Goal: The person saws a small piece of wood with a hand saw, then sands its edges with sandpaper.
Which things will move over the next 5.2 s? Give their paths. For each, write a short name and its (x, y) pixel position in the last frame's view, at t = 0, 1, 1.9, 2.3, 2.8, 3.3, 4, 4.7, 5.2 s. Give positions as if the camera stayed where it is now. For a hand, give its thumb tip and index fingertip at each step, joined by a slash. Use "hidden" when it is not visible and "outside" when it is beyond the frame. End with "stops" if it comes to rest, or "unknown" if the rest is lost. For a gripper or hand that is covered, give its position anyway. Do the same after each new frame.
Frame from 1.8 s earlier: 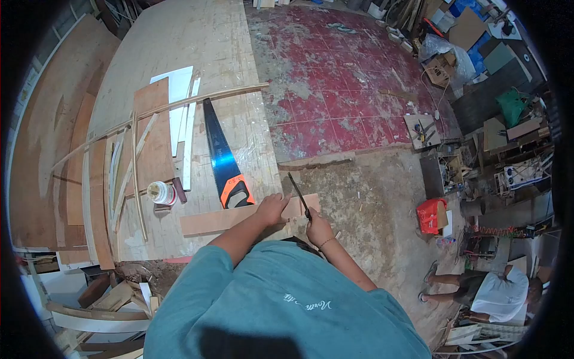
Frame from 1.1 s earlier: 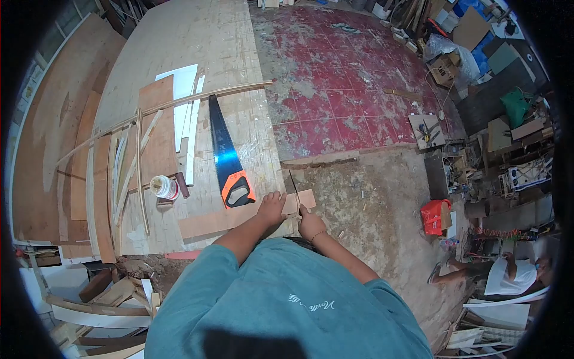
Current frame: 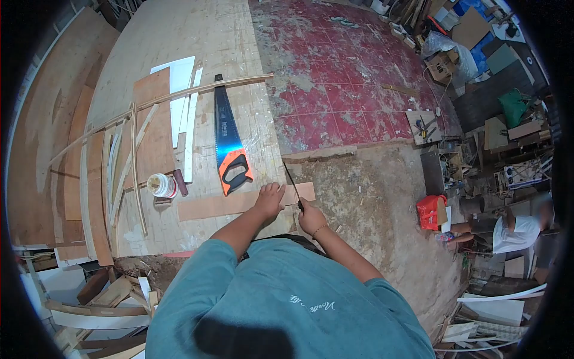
thin hacksaw blade with black handle: (295, 189) (299, 201) (299, 196) (297, 198) (296, 196) (298, 198) (296, 198) (296, 195) (293, 188)
left hand: (283, 208)/(284, 185) (282, 206)/(285, 180) (296, 181)/(294, 179) (297, 181)/(293, 181) (296, 181)/(292, 180) (297, 179)/(292, 175) (296, 181)/(292, 180) (296, 180)/(291, 180) (294, 173)/(287, 167)
right hand: (302, 213)/(302, 199) (314, 219)/(310, 213) (308, 207)/(308, 207) (303, 209)/(301, 209) (305, 198)/(306, 199) (303, 201)/(301, 200) (300, 202)/(301, 203) (305, 201)/(307, 203) (299, 195)/(297, 190)

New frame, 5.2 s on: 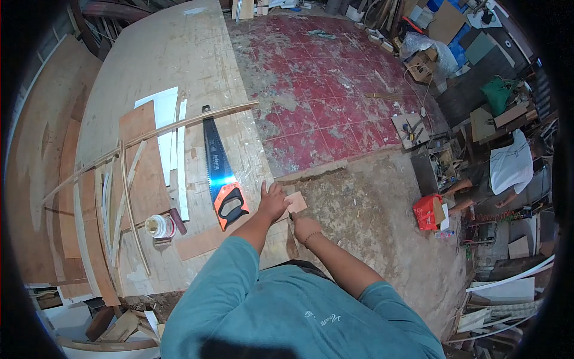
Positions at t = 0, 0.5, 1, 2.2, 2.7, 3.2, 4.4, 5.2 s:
thin hacksaw blade with black handle: (291, 216) (294, 216) (290, 217) hidden hidden (328, 242) (190, 175) (190, 175)
hand saw with orange handle: (221, 175) (221, 175) (221, 175) (221, 175) (221, 175) (221, 175) (221, 174) (239, 179)
left hand: (290, 201)/(283, 196) (289, 200)/(285, 199) (288, 198)/(284, 197) (286, 194)/(283, 193) (288, 196)/(284, 197) (291, 200)/(286, 197) (230, 256)/(219, 238) (234, 259)/(221, 239)
right hand: (298, 224)/(296, 218) (300, 224)/(299, 224) (297, 229)/(297, 229) (293, 212)/(294, 213) (299, 225)/(293, 216) (347, 262)/(340, 251) (233, 211)/(248, 201) (262, 204)/(261, 205)

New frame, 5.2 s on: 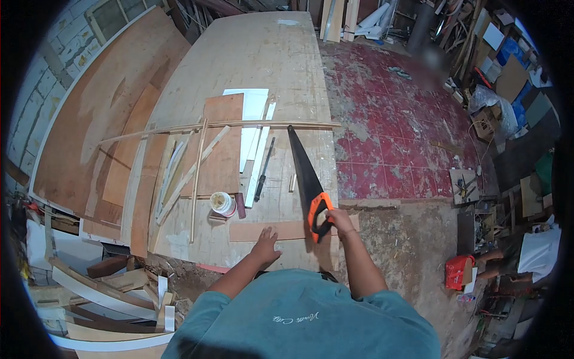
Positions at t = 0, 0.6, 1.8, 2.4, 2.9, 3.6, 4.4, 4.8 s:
hand saw with orange handle: (309, 187) (370, 216) (350, 234) (356, 247) (352, 233) (347, 224) stops
left hand: (281, 254)/(276, 233) (320, 244)/(324, 217) (329, 238)/(337, 217) (328, 238)/(336, 216) (328, 236)/(336, 218) (332, 225)/(334, 218) stops
right hand: (326, 212)/(324, 214) (365, 254)/(369, 251) (352, 265)/(356, 261) (362, 276)/(368, 258) (357, 257)/(359, 242) (351, 241)/(353, 228) (353, 242)/(354, 230) (353, 235)/(352, 229)

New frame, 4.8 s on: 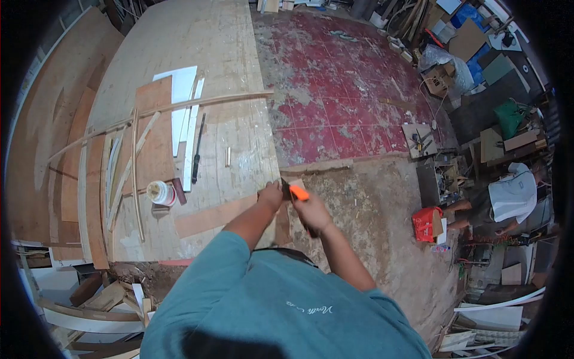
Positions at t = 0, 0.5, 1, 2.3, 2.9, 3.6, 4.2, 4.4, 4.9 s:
hand saw with orange handle: (291, 188) (329, 198) (269, 172) (212, 167) stops
long plywood strip: (238, 210) (236, 210) (205, 192) (136, 207) (127, 220) (156, 207) (158, 220) (160, 215) (153, 216)
small plywood piece: hidden hidden hidden hidden (197, 184) (219, 204) (206, 206) (200, 207) (168, 216)
left hand: (278, 197)/(278, 187) (271, 209)/(270, 189) (223, 200)/(212, 165) (158, 218)/(150, 181) (169, 209)/(167, 177) (192, 225)/(198, 200) (204, 226)/(203, 201) (200, 223)/(193, 194) (166, 226)/(166, 215)
right hand: (296, 202)/(295, 195) (353, 259)/(355, 227) (273, 223)/(279, 196) (181, 196)/(185, 192) (194, 190)/(200, 184) (225, 199)/(211, 194) (209, 210)/(202, 187) (204, 211)/(197, 191) (187, 207)/(182, 209)

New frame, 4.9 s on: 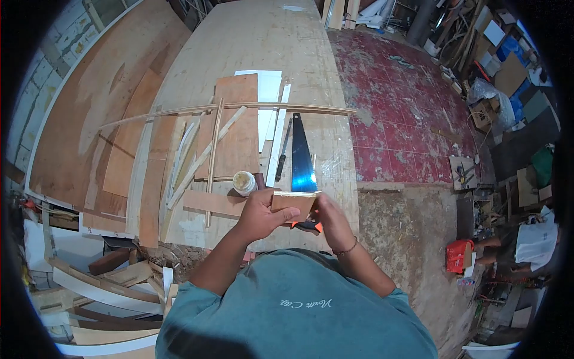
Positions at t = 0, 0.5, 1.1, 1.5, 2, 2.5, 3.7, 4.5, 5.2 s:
thin hacksaw blade with black handle: (284, 150) (284, 150) (284, 150) (284, 150) (284, 150) (284, 150) (285, 146) (257, 176) (250, 188)
small plywood piece: (293, 204) (274, 220) (262, 227) (249, 220) (241, 210) (226, 199) (213, 224) (256, 203) (282, 205)
left hand: (297, 212)/(294, 202) (280, 230)/(284, 211) (265, 234)/(277, 221) (255, 235)/(267, 212) (253, 222)/(240, 190) (236, 207)/(227, 186) (226, 231)/(214, 212) (263, 200)/(261, 175) (279, 204)/(284, 182)
right hand: (315, 198)/(301, 200) (293, 216)/(292, 210) (280, 222)/(281, 216) (267, 214)/(267, 207) (251, 196)/(245, 190) (276, 176)/(280, 164) (277, 173)/(281, 162) (301, 193)/(299, 181) (293, 198)/(299, 191)

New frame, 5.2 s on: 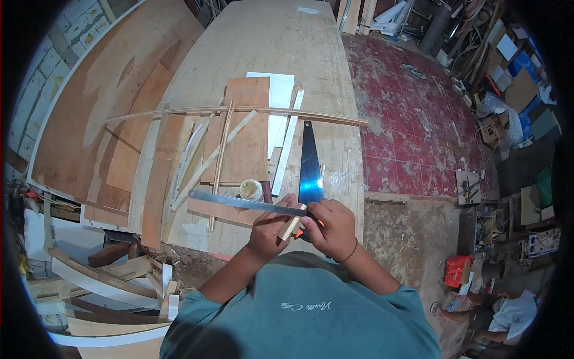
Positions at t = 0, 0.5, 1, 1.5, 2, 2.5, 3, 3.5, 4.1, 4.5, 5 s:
thin hacksaw blade with black handle: (260, 206) (317, 172) (248, 201) (308, 187) (313, 165) (294, 172) (313, 174) (380, 193) (388, 227) (376, 230) (380, 230)
small plywood piece: (291, 224) (247, 213) (278, 222) (264, 211) (271, 225) (264, 231) (294, 223) (348, 217) (368, 221) stops
left hand: (288, 223)/(295, 202) (247, 210)/(247, 189) (275, 214)/(279, 195) (266, 214)/(267, 200) (274, 227)/(275, 213) (270, 235)/(271, 220) (295, 230)/(295, 219) (349, 228)/(348, 196) (367, 231)/(373, 211) (360, 229)/(364, 212) (361, 229)/(364, 214)
right hand: (303, 219)/(310, 213) (345, 197)/(349, 198) (293, 218)/(299, 214) (331, 211)/(335, 212) (294, 219)/(285, 209) (283, 225)/(283, 222) (307, 223)/(306, 215) (358, 225)/(359, 224) (377, 235)/(375, 236) (372, 240)/(370, 234) (378, 241)/(374, 240)

